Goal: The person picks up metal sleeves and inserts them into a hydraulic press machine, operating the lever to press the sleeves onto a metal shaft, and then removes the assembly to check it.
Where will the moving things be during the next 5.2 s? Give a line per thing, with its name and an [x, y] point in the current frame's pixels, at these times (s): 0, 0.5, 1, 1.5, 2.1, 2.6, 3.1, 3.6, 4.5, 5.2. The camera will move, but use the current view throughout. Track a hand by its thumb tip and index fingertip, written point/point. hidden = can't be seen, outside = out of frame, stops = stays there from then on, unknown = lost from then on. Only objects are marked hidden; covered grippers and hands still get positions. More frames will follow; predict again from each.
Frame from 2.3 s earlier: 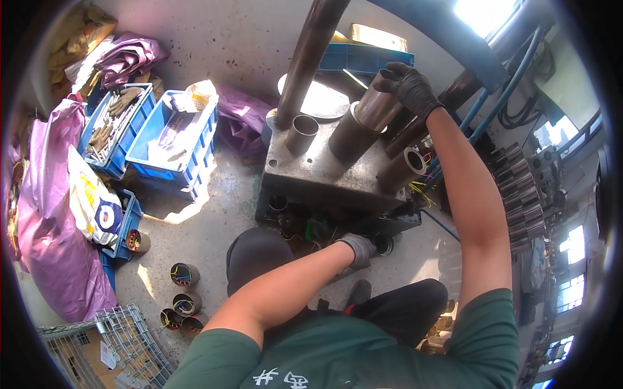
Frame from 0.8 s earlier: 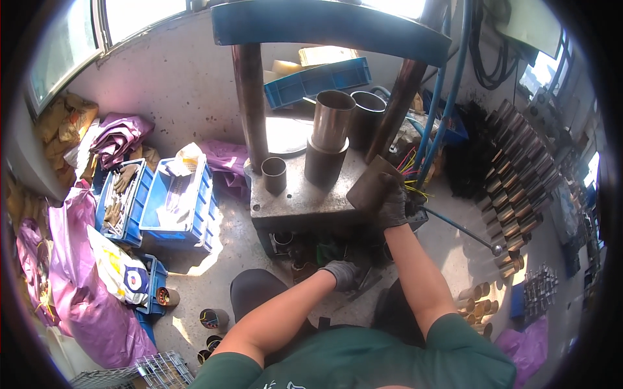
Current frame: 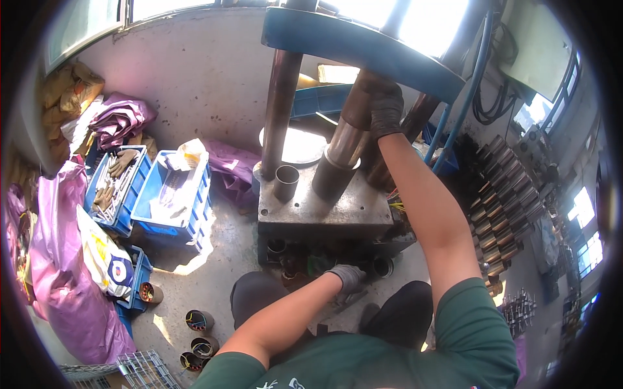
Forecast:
short narrow steel tube: [285, 183] [285, 183] [283, 180] [280, 180] [289, 187] [376, 104] [376, 91] [375, 83] [368, 84] [366, 91]
blue press lever with ball knob: [444, 245] [444, 245] [444, 245] [446, 240] [436, 239] [438, 240] [456, 231] [456, 220] [433, 260] [434, 256]
left hand: [358, 289]/[357, 284] [363, 290]/[362, 281] [294, 190]/[282, 174] [292, 186]/[278, 183] [281, 184]/[293, 180] [381, 121]/[366, 93] [378, 105]/[364, 84] [373, 84]/[359, 75] [371, 95]/[340, 84] [364, 113]/[340, 91]
right hand: [369, 81]/[372, 83] [359, 115]/[361, 108] [439, 234]/[435, 223] [460, 258]/[463, 243] [449, 261]/[449, 246] [449, 263]/[449, 250] [478, 205]/[486, 195] [479, 181]/[484, 174] [437, 297]/[443, 300] [440, 293]/[444, 293]

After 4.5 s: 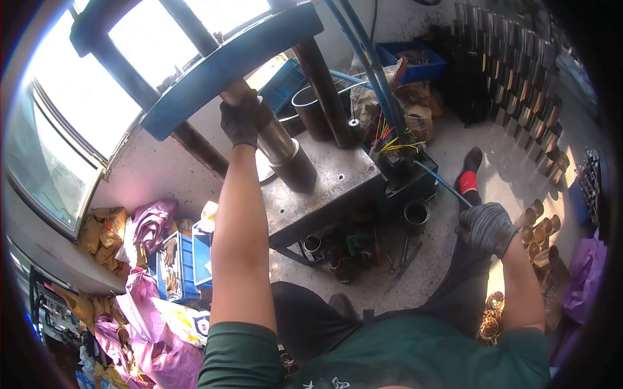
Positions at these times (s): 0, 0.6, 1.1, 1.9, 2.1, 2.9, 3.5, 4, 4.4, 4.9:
short narrow steel tube: [237, 94] [240, 101] [244, 105] [251, 111] [256, 109] [291, 205] [265, 211] stops
blue press lever with ball knob: [445, 185] [444, 181] [442, 181] [432, 157] [432, 128] [433, 118] [432, 160] [456, 166] stops
left hand: [258, 93]/[238, 103] [270, 107]/[243, 107] [270, 110]/[244, 111] [271, 113]/[246, 114] [272, 113]/[247, 114] [283, 221]/[289, 192] [267, 189]/[253, 170] [276, 132]/[261, 119] [276, 133]/[260, 120] [261, 125]/[254, 118]
right hand: [461, 230]/[473, 229] [460, 225]/[469, 220] [458, 225]/[469, 222] [446, 148]/[443, 137] [414, 80]/[416, 73] [413, 63]/[422, 56] [447, 157]/[437, 149] [384, 268]/[368, 260] [370, 264]/[365, 256] [369, 262]/[358, 256]

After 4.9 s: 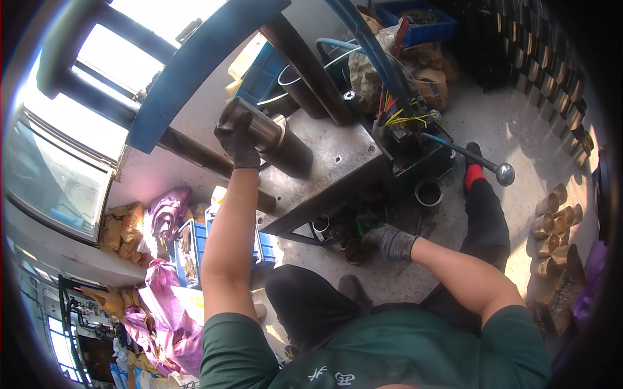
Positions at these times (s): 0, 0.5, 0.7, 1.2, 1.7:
shiny thin-walled metal sleeve: [251, 124] [270, 186] [310, 210] [340, 210] [387, 210]
left hand: [242, 114]/[235, 107] [241, 183]/[271, 158] [283, 204]/[320, 189] [359, 219]/[339, 188] [395, 231]/[372, 192]
right hand: [374, 248]/[362, 241] [386, 256]/[376, 247] [389, 257]/[385, 248] [395, 210]/[389, 200] [399, 211]/[392, 201]

